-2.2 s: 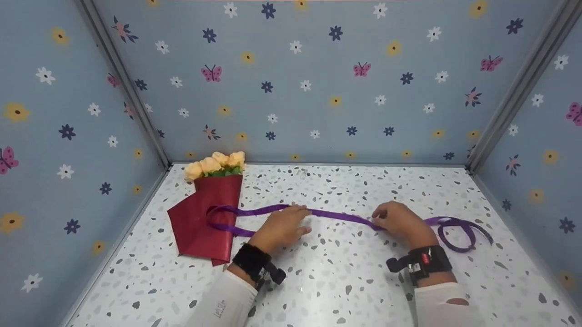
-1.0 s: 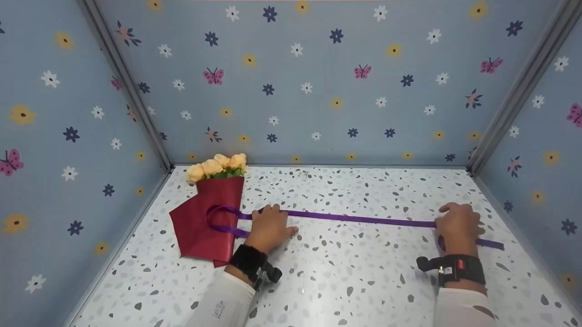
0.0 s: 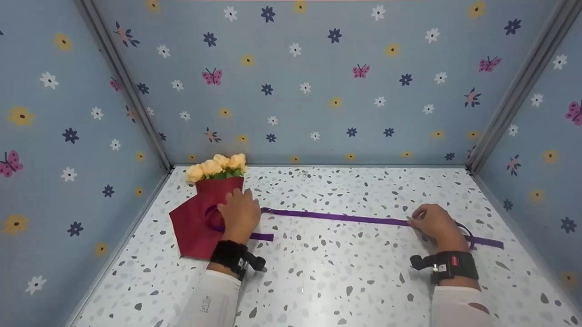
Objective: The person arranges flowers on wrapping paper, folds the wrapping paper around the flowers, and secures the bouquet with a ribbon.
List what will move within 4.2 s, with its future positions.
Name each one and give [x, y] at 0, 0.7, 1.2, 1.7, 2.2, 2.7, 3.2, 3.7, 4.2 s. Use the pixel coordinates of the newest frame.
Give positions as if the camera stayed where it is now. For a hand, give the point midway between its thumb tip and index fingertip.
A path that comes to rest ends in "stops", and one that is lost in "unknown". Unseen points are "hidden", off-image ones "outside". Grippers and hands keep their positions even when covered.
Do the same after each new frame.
yellow rose bouquet in red wrapping paper: [215, 205] [215, 200] [232, 200] [248, 202] [263, 205] [276, 208] [277, 207] [276, 207] [274, 202]
purple ribbon: [341, 217] [342, 218] [341, 219] [341, 219] [343, 218] [345, 219] [327, 217] [352, 219] [347, 219]
left hand: [247, 194] [218, 199] [231, 203] [247, 209] [259, 215] [272, 217] stops
right hand: [403, 216] [403, 216] [403, 215] [403, 215] [401, 210] [366, 200] [304, 191] [284, 198] [274, 206]

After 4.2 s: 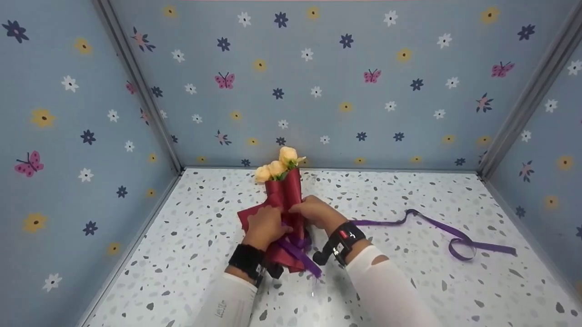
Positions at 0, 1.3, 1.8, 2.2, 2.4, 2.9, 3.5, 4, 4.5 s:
yellow rose bouquet in red wrapping paper: [285, 205] [300, 186] [321, 173] [329, 167] [336, 172] [351, 179] [346, 179] [340, 186] [342, 198]
purple ribbon: [358, 223] [325, 223] [334, 238] [335, 249] stops
left hand: [282, 218] [270, 207] [245, 218] [252, 196] [263, 179] [332, 181] [327, 180] [327, 189] [330, 194]
right hand: [284, 209] [299, 183] [316, 171] [327, 166] [336, 170] [347, 176] [339, 182] [336, 191] [345, 193]

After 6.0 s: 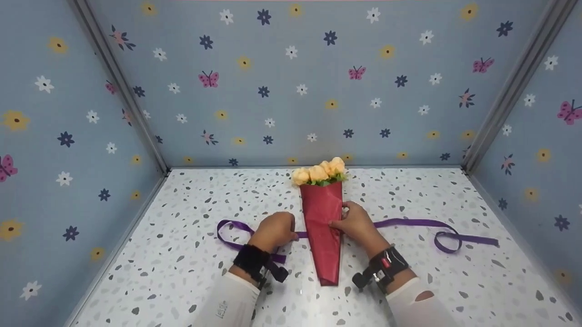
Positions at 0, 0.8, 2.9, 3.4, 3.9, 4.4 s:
purple ribbon: [304, 234] [303, 227] [307, 227] [308, 227] stops
left hand: [288, 230] [246, 214] [257, 194] [275, 181] [281, 178] [302, 181]
right hand: [328, 209] [331, 209] [377, 205] [364, 182] [364, 177] [339, 181]

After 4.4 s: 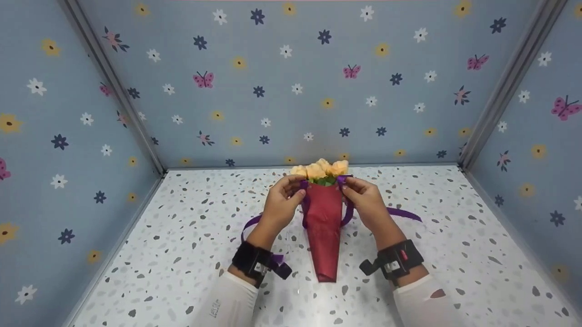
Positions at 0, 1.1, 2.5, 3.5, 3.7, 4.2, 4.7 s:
purple ribbon: [306, 223] [317, 205] [319, 210] [315, 216] [315, 214] [317, 212] [316, 208]
left hand: [298, 180] [307, 187] [305, 200] [298, 189] [302, 199] [302, 200] [310, 210]
right hand: [335, 180] [314, 195] [319, 200] [313, 214] [312, 213] [313, 206] [311, 202]

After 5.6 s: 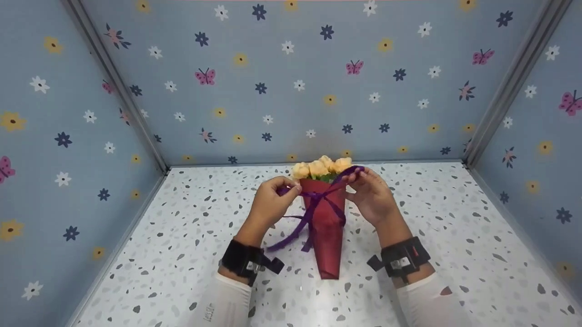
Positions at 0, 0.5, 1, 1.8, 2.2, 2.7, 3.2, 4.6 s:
purple ribbon: [319, 196] [320, 193] [327, 206] [326, 222] [325, 223] [325, 225] [321, 225] [312, 225]
left hand: [292, 184] [274, 185] [264, 191] [280, 206] [296, 220] [282, 223] [265, 221] [275, 214]
right hand: [352, 169] [394, 156] [415, 165] [378, 198] [343, 227] [358, 225] [369, 229] [374, 211]

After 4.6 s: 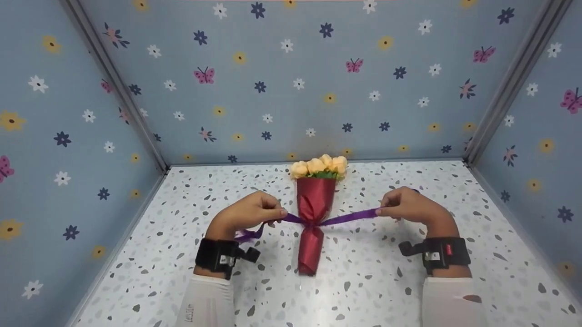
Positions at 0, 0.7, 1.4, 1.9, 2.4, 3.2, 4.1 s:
purple ribbon: [312, 224] [328, 230] [327, 230] [327, 230] [325, 223] [322, 220] [316, 220]
left hand: [274, 214] [292, 213] [294, 208] [294, 215] [297, 211] [299, 203] [292, 202]
right hand: [374, 210] [382, 186] [361, 180] [345, 184] [306, 181] [314, 187] [309, 204]

